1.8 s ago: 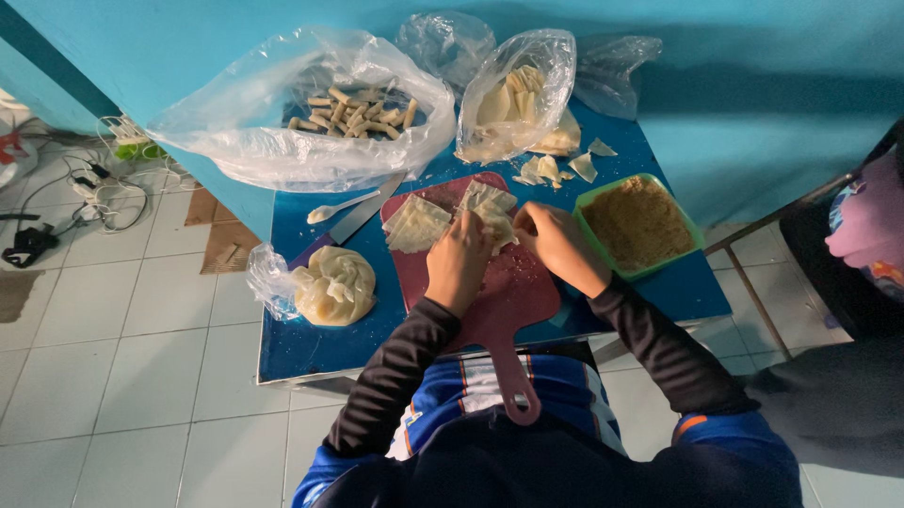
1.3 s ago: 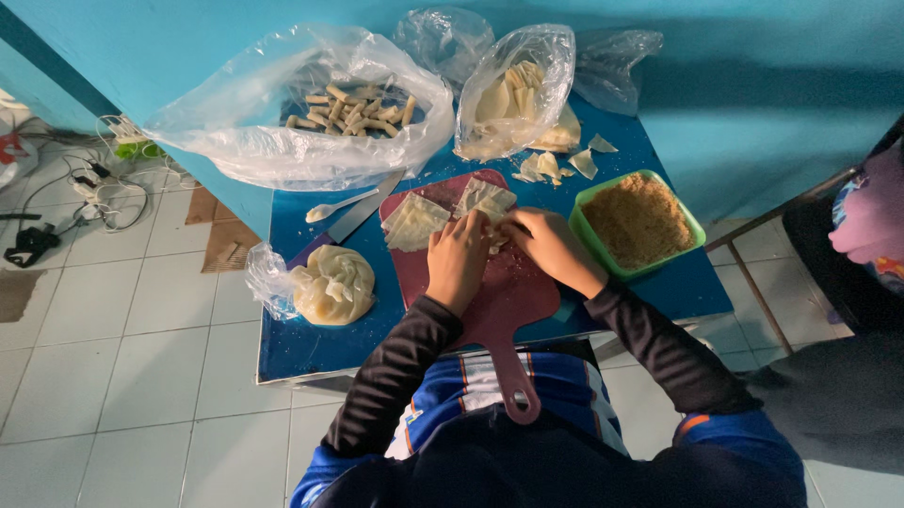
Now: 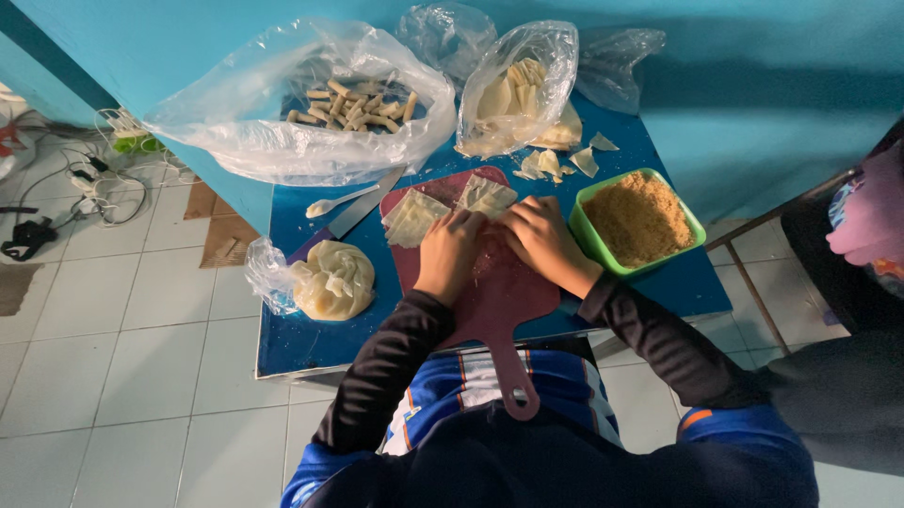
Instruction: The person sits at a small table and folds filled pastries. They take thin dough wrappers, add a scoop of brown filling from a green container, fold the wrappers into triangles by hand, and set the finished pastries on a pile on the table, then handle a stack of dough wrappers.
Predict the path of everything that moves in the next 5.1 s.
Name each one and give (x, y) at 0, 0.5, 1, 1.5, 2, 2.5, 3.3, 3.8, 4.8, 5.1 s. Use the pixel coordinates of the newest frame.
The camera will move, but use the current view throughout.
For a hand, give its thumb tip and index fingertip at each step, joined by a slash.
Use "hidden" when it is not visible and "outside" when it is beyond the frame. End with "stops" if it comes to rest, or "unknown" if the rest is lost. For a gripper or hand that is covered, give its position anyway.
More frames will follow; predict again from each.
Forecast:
thin dough wrapper: (490, 223) (484, 222) (495, 243) (493, 250) (495, 252) (492, 246) (486, 240) (483, 236) hidden hidden
thin dough wrapper: hidden hidden hidden hidden hidden hidden hidden hidden (435, 229) (445, 260)
left hand: (488, 231)/(484, 222) (481, 237)/(469, 205) (485, 256)/(485, 222) (485, 264)/(484, 252) (483, 265)/(488, 241) (486, 260)/(487, 245) (472, 258)/(472, 222) (430, 245)/(431, 231) (426, 254)/(427, 236) (442, 287)/(442, 266)
right hand: (504, 234)/(499, 221) (501, 233)/(502, 224) (507, 257)/(509, 248) (502, 266)/(504, 258) (505, 260)/(501, 249) (505, 258)/(499, 248) (502, 249)/(486, 229) (491, 242)/(493, 232) (617, 252)/(615, 245) (625, 252)/(621, 246)

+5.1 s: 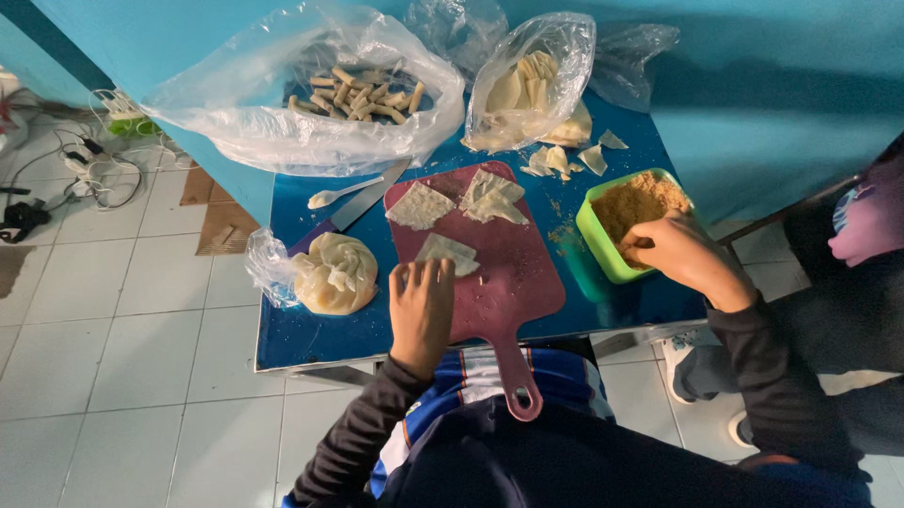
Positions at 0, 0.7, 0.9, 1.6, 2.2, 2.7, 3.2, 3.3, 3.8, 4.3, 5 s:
left hand: (444, 283)/(445, 261) (440, 296)/(422, 280) (439, 294)/(416, 276) (447, 295)/(420, 280) (443, 297)/(418, 290) (449, 292)/(426, 288) (454, 289)/(442, 276) (455, 293)/(446, 271) (450, 292)/(441, 279) (438, 312)/(437, 290) (441, 279)/(436, 274)
right hand: (629, 252)/(625, 245) (618, 212)/(621, 205) (516, 237)/(520, 236) (456, 288)/(451, 275) (464, 282)/(455, 274) (466, 277)/(467, 268) (478, 280)/(482, 269) (477, 281)/(481, 269) (465, 287)/(459, 266) (470, 287)/(462, 282) (452, 280)/(453, 269)

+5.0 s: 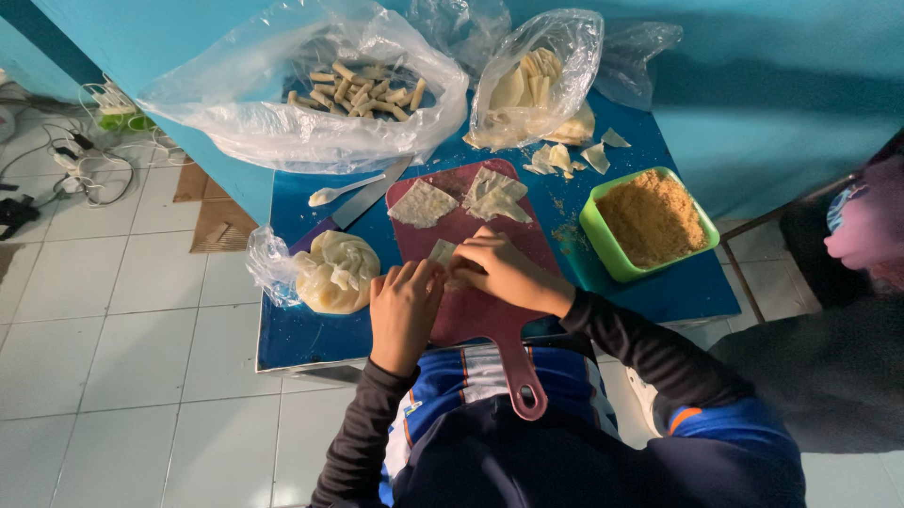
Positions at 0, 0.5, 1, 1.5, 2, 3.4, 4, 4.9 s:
left hand: (442, 278)/(437, 273) (439, 290)/(438, 280) (434, 285)/(441, 263) (438, 279)/(436, 266) (436, 268)/(434, 254) (453, 314)/(457, 275) (442, 315)/(454, 280) (458, 322)/(470, 286)
right hand: (453, 278)/(454, 267) (457, 290)/(460, 276) (462, 275)/(457, 263) (457, 276)/(455, 264) (455, 270)/(452, 256) (451, 156)/(455, 147) (626, 240)/(604, 223) (628, 219)/(632, 215)

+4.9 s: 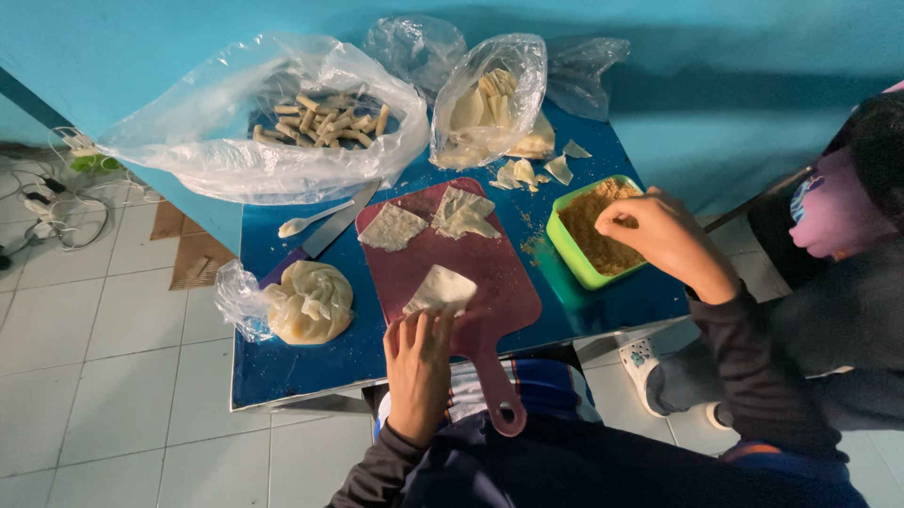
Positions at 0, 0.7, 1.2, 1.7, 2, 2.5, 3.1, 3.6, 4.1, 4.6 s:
left hand: (440, 341)/(448, 304) (421, 329)/(411, 299) (444, 311)/(409, 297) (425, 310)/(411, 306) (433, 309)/(419, 295) (442, 313)/(441, 298) (447, 311)/(433, 292) (440, 328)/(431, 299) (437, 304)/(430, 291) (432, 305)/(439, 290)
right hand: (597, 226)/(601, 223) (444, 300)/(441, 292) (452, 304)/(449, 297) (457, 301)/(457, 294) (456, 301)/(457, 291) (476, 298)/(481, 286) (464, 308)/(457, 293) (467, 310)/(452, 300) (453, 298)/(453, 291) (454, 309)/(449, 289)

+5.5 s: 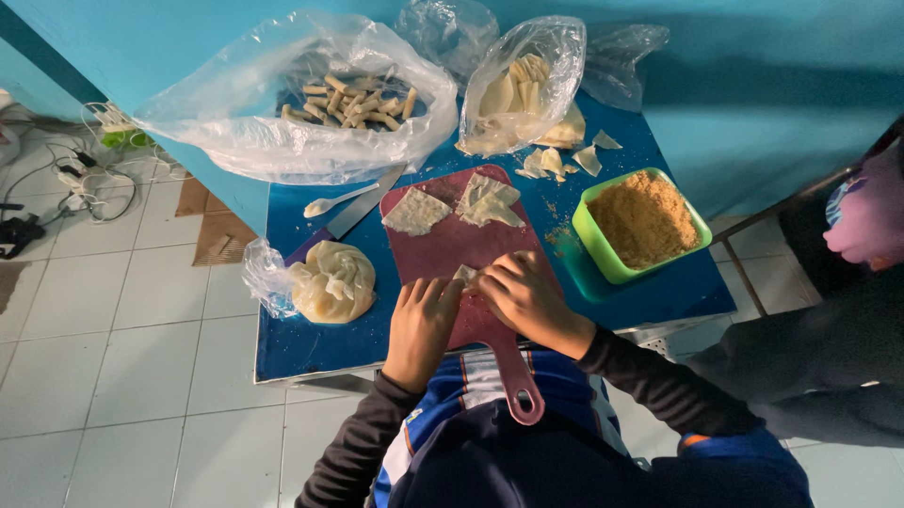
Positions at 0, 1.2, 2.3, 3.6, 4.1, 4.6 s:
thin dough wrapper: (466, 277) (453, 261) hidden hidden hidden hidden
thin dough wrapper: (415, 213) (415, 213) (449, 270) (443, 273) stops
left hand: (458, 299)/(458, 282) (435, 260)/(430, 224) (455, 300)/(455, 277) (512, 269)/(510, 259) (493, 319)/(508, 286) (490, 309)/(501, 275)
right hand: (478, 298)/(476, 284) (472, 271)/(459, 246) (620, 251)/(616, 245) (626, 243)/(625, 236) (632, 228)/(633, 229) (511, 250)/(514, 247)

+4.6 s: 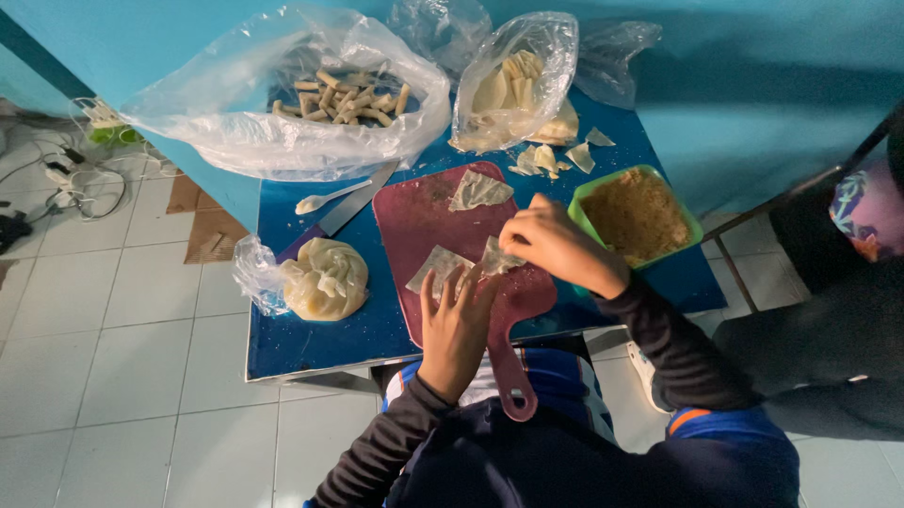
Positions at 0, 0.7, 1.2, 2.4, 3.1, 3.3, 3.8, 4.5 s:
left hand: (484, 306)/(495, 273) (482, 298)/(485, 264) (478, 293)/(481, 253) (431, 322)/(433, 290) (429, 318)/(432, 291) (431, 322)/(435, 293) (431, 321)/(432, 292) (439, 290)/(430, 265)
right hand: (505, 247)/(508, 244) (508, 266)/(505, 256) (511, 263)/(512, 253) (450, 281)/(446, 275) (657, 197)/(649, 175) (642, 218)/(637, 197) (617, 231)/(614, 232) (457, 271)/(455, 263)

